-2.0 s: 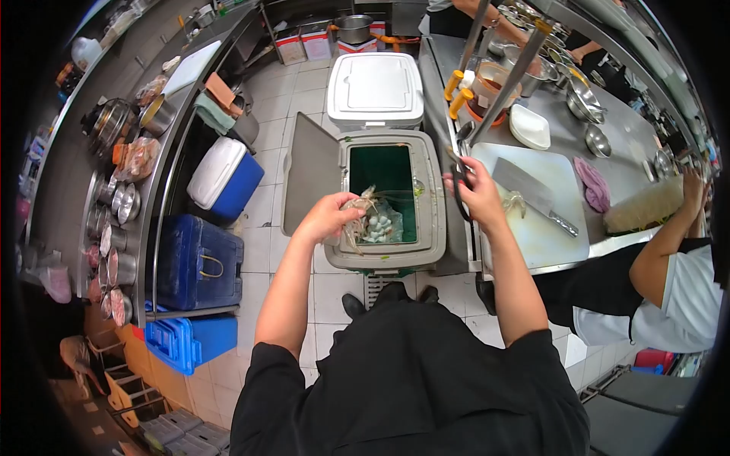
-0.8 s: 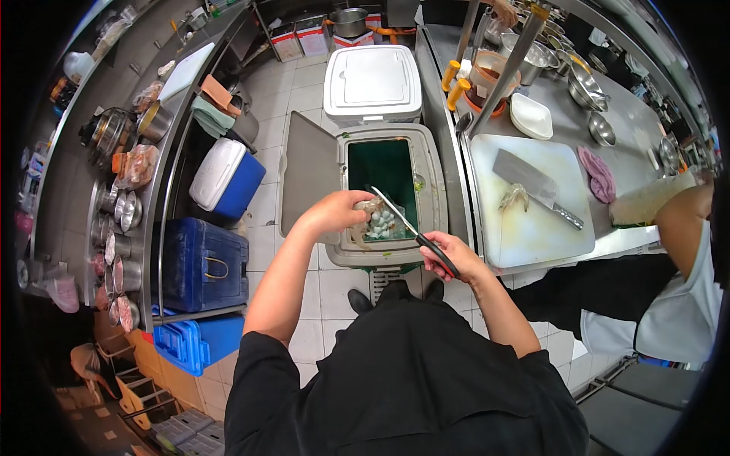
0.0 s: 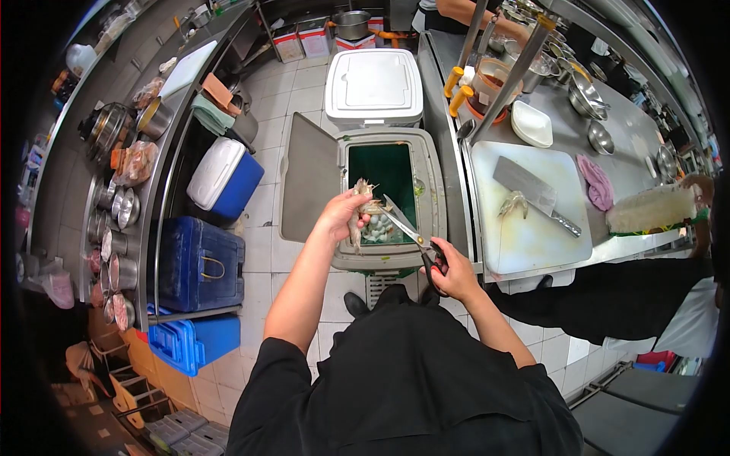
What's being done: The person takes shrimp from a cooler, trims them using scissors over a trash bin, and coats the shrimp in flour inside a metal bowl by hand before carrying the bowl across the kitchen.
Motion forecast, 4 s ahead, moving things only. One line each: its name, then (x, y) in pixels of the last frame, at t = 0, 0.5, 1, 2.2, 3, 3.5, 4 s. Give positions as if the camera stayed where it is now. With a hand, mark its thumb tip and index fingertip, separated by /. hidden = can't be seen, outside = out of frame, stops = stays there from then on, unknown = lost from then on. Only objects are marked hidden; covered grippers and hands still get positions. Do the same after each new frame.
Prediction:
red and black kitchen scissors: (422, 244) (428, 251) (499, 265) (446, 248) (435, 256) (418, 250) (415, 235)
bunch of raw shrimp: (362, 207) (373, 215) (451, 191) (393, 200) (385, 217) (364, 194) (366, 203)
loose raw shrimp: (514, 203) (514, 203) (514, 203) (401, 195) hidden hidden hidden
left hand: (369, 195)/(368, 195) (378, 202)/(377, 202) (461, 196)/(455, 190) (399, 199)/(389, 195) (387, 217)/(380, 209) (360, 185)/(356, 184) (367, 196)/(362, 194)
right hand: (435, 269)/(435, 239) (430, 272)/(436, 251) (493, 276)/(492, 266) (448, 258)/(442, 255) (435, 266)/(431, 265) (426, 256)/(412, 262) (422, 242)/(411, 249)

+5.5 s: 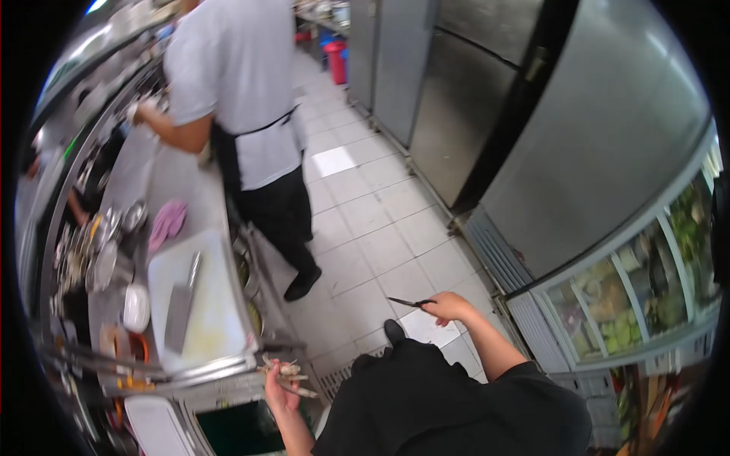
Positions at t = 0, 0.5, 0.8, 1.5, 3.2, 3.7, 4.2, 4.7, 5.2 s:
red and black kitchen scissors: (417, 304) (539, 114) (548, 47) hidden hidden (547, 34) (549, 40) (545, 37) (561, 38)
bunch of raw shrimp: (289, 376) (370, 239) (370, 205) (354, 115) (374, 120) (367, 127) (374, 123) stops
left hand: (275, 366)/(276, 361) (361, 228)/(362, 228) (362, 192)/(363, 194) (352, 106)/(353, 109) (374, 111)/(374, 115) (366, 118)/(367, 122) (374, 113)/(375, 117) stops
right hand: (423, 308)/(426, 313) (547, 114)/(544, 113) (561, 38)/(558, 38) (557, 18)/(554, 19) (570, 23)/(567, 22) (554, 22)/(552, 26) (557, 24)/(559, 29) (558, 29)/(557, 31) (555, 28)/(563, 35)

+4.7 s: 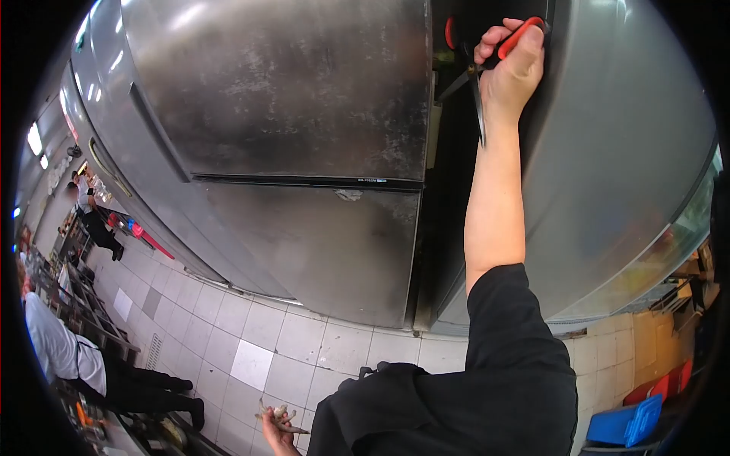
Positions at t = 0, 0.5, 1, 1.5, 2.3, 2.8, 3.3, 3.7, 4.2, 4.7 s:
red and black kitchen scissors: (479, 63) (451, 22) (460, 49) (458, 39) hidden hidden hidden hidden hidden hidden
bunch of raw shrimp: (283, 418) (283, 412) (283, 415) (286, 404) (282, 417) (241, 443) (180, 445) outside (142, 455) (206, 447)
left hand: (267, 410)/(270, 408) (268, 402)/(271, 401) (268, 404)/(272, 403) (272, 394)/(275, 393) (269, 408)/(273, 407) (230, 441)/(233, 439) (171, 446)/(172, 444) outside outside/(137, 455) (203, 442)/(207, 445)
right hand: (541, 31)/(508, 26) (432, 4)/(448, 10) (449, 33)/(454, 36) (451, 21)/(448, 32) (449, 85)/(441, 83) (353, 240)/(350, 225) (171, 361)/(174, 363) (151, 446)/(157, 449) (137, 437)/(138, 437) (157, 331)/(160, 331)

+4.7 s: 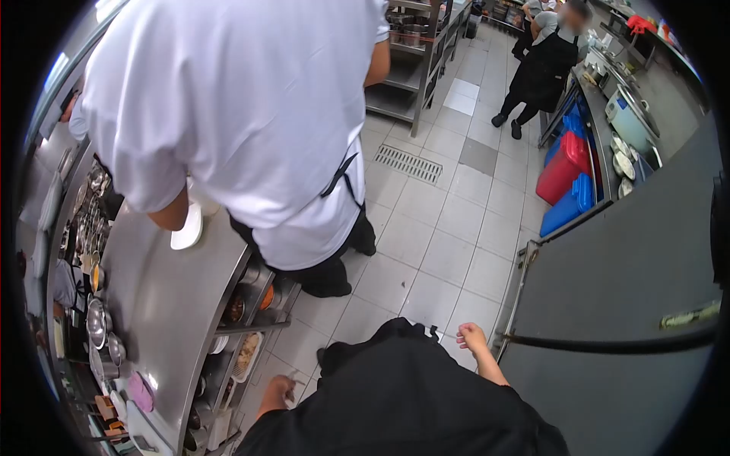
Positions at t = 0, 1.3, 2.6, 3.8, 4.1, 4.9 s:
bunch of raw shrimp: (290, 391) (407, 257) (500, 271) outside outside outside
steel mixing bowl: hidden (268, 105) (386, 214) outside outside outside
left hand: (294, 385)/(292, 387) (404, 250)/(405, 258) (495, 275)/(490, 284) (454, 435)/(460, 431) outside outside
right hand: (460, 326)/(459, 327) (367, 88)/(368, 91) (379, 189)/(376, 190) (281, 448)/(280, 446) outside (106, 376)/(102, 367)

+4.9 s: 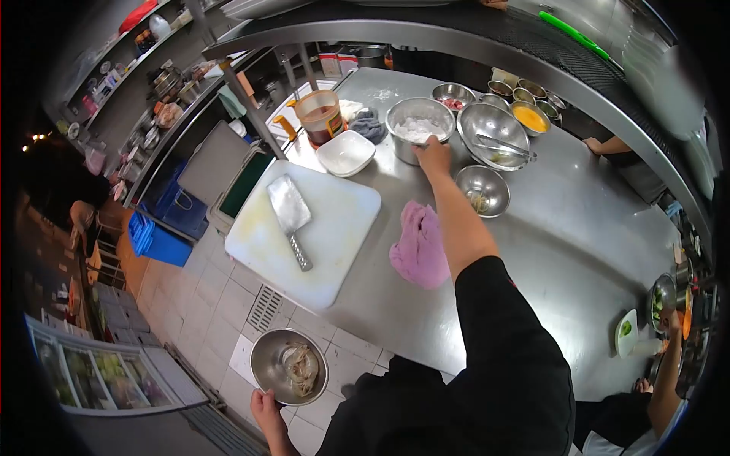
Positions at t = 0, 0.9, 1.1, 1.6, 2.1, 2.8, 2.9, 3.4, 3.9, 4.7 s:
bunch of raw shrimp: (301, 369) (400, 313) (432, 334) (452, 345) (471, 326) (464, 313) (458, 308) (454, 298) (455, 302) (525, 441)
steel mixing bowl: (289, 366) (395, 300) (431, 323) (447, 333) (473, 314) (476, 306) (474, 302) (474, 305) (471, 304) (528, 444)
steel pot of flour: (420, 129) (526, 329) stops
left hand: (268, 390)/(270, 398) (362, 297)/(352, 302) (399, 314)/(389, 320) (417, 333)/(405, 340) (439, 301)/(428, 306) (441, 291)/(432, 295) (438, 289)/(431, 294) (439, 296)/(430, 301) (435, 292)/(425, 298) (523, 424)/(515, 425)
right hand: (415, 149)/(429, 141) (519, 382)/(541, 363) (530, 343)/(541, 322) (512, 332)/(513, 317) (533, 317)/(536, 302) (477, 311)/(478, 287) (472, 317)/(472, 289) (453, 307)/(466, 282) (460, 316)/(471, 281) outside/(533, 441)

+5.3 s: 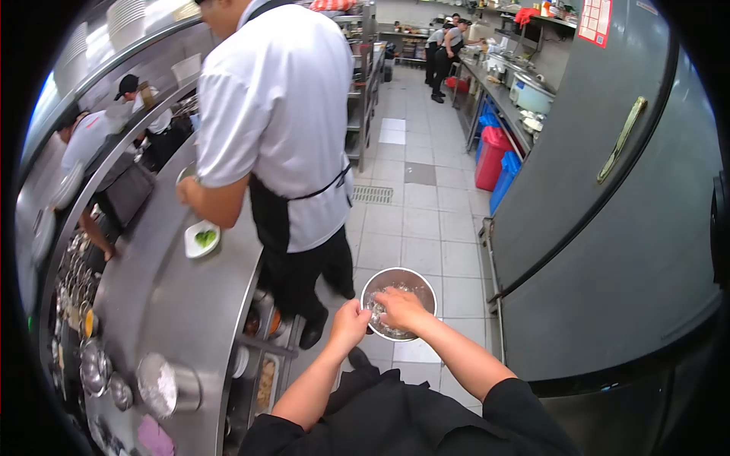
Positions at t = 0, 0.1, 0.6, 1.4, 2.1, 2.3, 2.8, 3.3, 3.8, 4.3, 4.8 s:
bunch of raw shrimp: (384, 311) (394, 286) (416, 185) (394, 128) (337, 103) (322, 98) (298, 96) (278, 100) (270, 101) stops
steel mixing bowl: (398, 303) (405, 278) (422, 182) (397, 123) (338, 97) (323, 95) (297, 93) (278, 95) (269, 100) stops
left hand: (366, 311)/(361, 318) (377, 285)/(373, 292) (402, 185)/(403, 189) (388, 128)/(388, 129) (335, 102)/(335, 104) (322, 100)/(323, 102) (299, 96)/(300, 98) (279, 100)/(280, 102) (271, 105)/(273, 106) stops
right hand: (384, 318)/(378, 299) (392, 289)/(386, 272) (423, 191)/(417, 182) (400, 134)/(390, 128) (339, 104)/(332, 103) (327, 99)/(317, 98) (295, 97)/(288, 98) (281, 100)/(275, 101) (267, 97)/(263, 100) (264, 93)/(261, 94) (267, 92)/(265, 94)

